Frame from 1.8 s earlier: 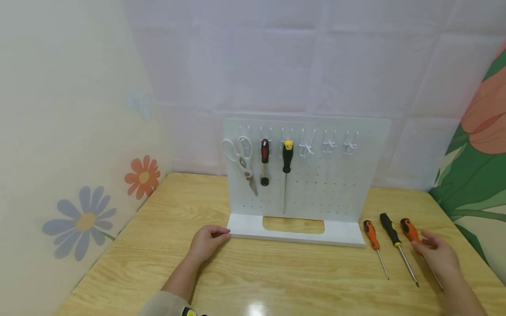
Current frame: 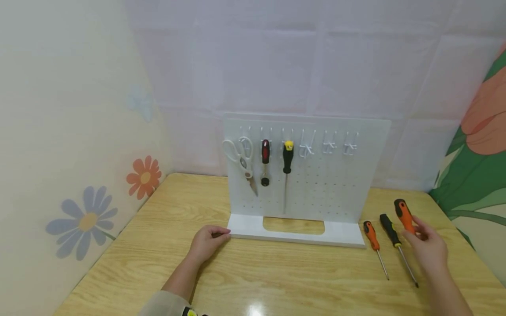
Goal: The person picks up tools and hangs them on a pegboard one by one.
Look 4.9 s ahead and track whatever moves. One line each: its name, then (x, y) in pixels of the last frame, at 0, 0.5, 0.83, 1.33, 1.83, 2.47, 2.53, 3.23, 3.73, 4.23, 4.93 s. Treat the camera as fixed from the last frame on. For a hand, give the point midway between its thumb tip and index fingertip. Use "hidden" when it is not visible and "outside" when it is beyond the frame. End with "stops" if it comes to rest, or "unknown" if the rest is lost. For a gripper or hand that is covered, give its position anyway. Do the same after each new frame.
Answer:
large orange and black screwdriver: (410, 225) (396, 215) (382, 212) (355, 200) (331, 186) (321, 180) (321, 180) (313, 177) (307, 173) (306, 172) (303, 172)
right hand: (389, 222) (375, 210) (361, 205) (336, 195) (312, 182) (302, 176) (302, 176) (295, 171) (290, 167) (290, 166) (310, 180)

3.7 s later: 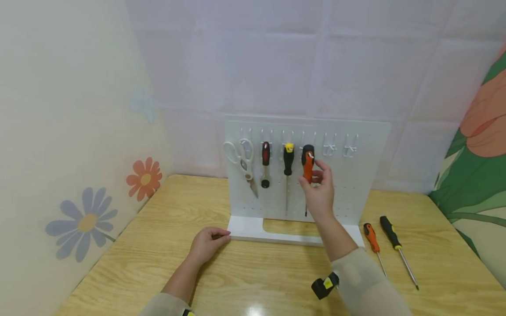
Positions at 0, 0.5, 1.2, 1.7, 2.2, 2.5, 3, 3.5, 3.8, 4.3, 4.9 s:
black screwdriver with yellow side patches: (395, 242) (395, 242) (395, 242) (395, 242) (395, 242) (395, 242) (395, 242) (393, 238) (392, 237) (396, 233) (395, 221)
right hand: (290, 169) (291, 168) (310, 182) (333, 192) (362, 205) (372, 214) (379, 226) (376, 232) (375, 233) (378, 230) (375, 217)

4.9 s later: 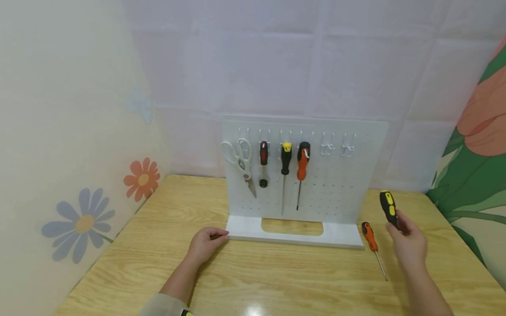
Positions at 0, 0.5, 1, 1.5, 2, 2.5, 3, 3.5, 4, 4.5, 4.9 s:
black screwdriver with yellow side patches: (393, 220) (379, 209) (359, 201) (344, 181) (341, 177) (337, 175) (330, 175) (327, 174) stops
right hand: (373, 216) (359, 204) (341, 195) (326, 177) (322, 172) (319, 170) (313, 169) (311, 168) (314, 176) (324, 187) (336, 200)

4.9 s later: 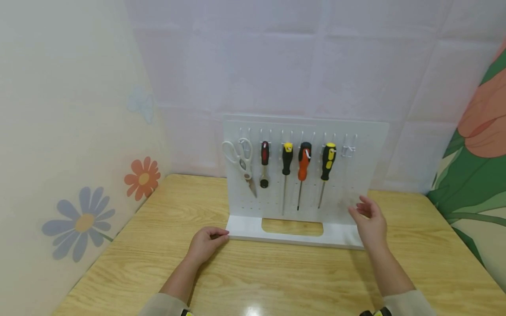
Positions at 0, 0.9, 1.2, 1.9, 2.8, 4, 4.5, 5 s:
small orange and black screwdriver: (373, 240) (373, 240) (373, 240) (374, 241) (382, 223) (372, 180) (364, 173) (359, 172)
right hand: (337, 201) (356, 226) (356, 232) (354, 236) (360, 218) (351, 174) (343, 168) (339, 167)

